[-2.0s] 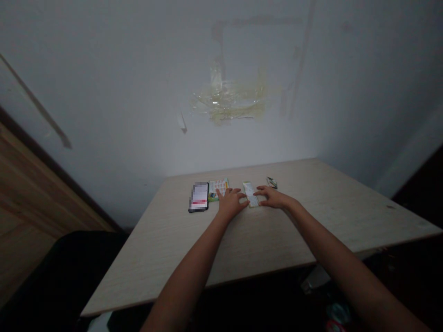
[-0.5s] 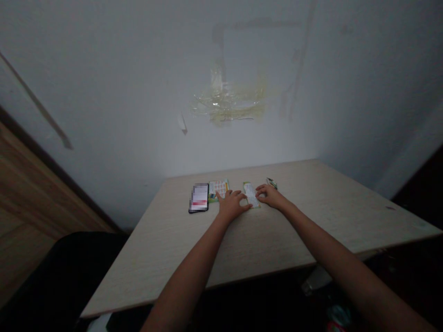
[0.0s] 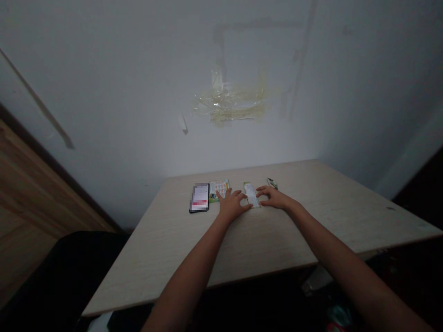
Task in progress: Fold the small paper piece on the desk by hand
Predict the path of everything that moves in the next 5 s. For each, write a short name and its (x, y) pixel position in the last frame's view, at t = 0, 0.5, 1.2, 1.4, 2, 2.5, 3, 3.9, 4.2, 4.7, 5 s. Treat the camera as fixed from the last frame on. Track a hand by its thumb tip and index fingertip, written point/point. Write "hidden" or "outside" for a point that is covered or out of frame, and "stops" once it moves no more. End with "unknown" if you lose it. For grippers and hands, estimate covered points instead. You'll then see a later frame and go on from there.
right hand: (260, 204)/(256, 198) (261, 207)/(257, 199) (258, 200)/(257, 198) (260, 204)/(257, 198) (261, 209)/(256, 198) (258, 199)/(256, 199) (257, 196)/(255, 195) (255, 191)/(253, 190) stops

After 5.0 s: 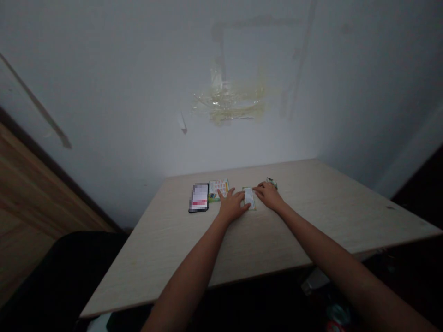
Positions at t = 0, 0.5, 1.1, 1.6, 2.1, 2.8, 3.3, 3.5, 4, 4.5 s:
right hand: (256, 192)/(253, 189) (255, 199)/(255, 199) (254, 196)/(254, 195) (253, 192)/(251, 191) (252, 191)/(249, 189) (252, 192)/(250, 188) (252, 195)/(250, 190) (253, 196)/(250, 190) (253, 200)/(250, 192) (255, 206)/(251, 193)

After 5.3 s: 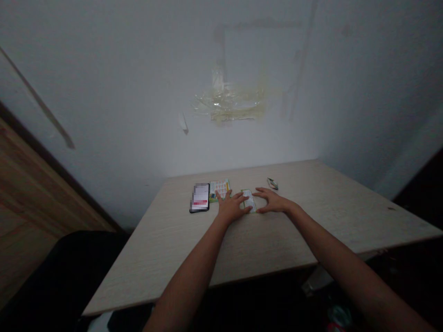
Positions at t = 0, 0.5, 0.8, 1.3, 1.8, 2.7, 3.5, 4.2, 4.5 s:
right hand: (258, 213)/(253, 195) (258, 201)/(255, 202) (257, 200)/(255, 200) (255, 196)/(252, 196) (253, 193)/(251, 192) (253, 193)/(249, 189) (252, 194)/(251, 192) (253, 199)/(251, 193) (255, 202)/(251, 193)

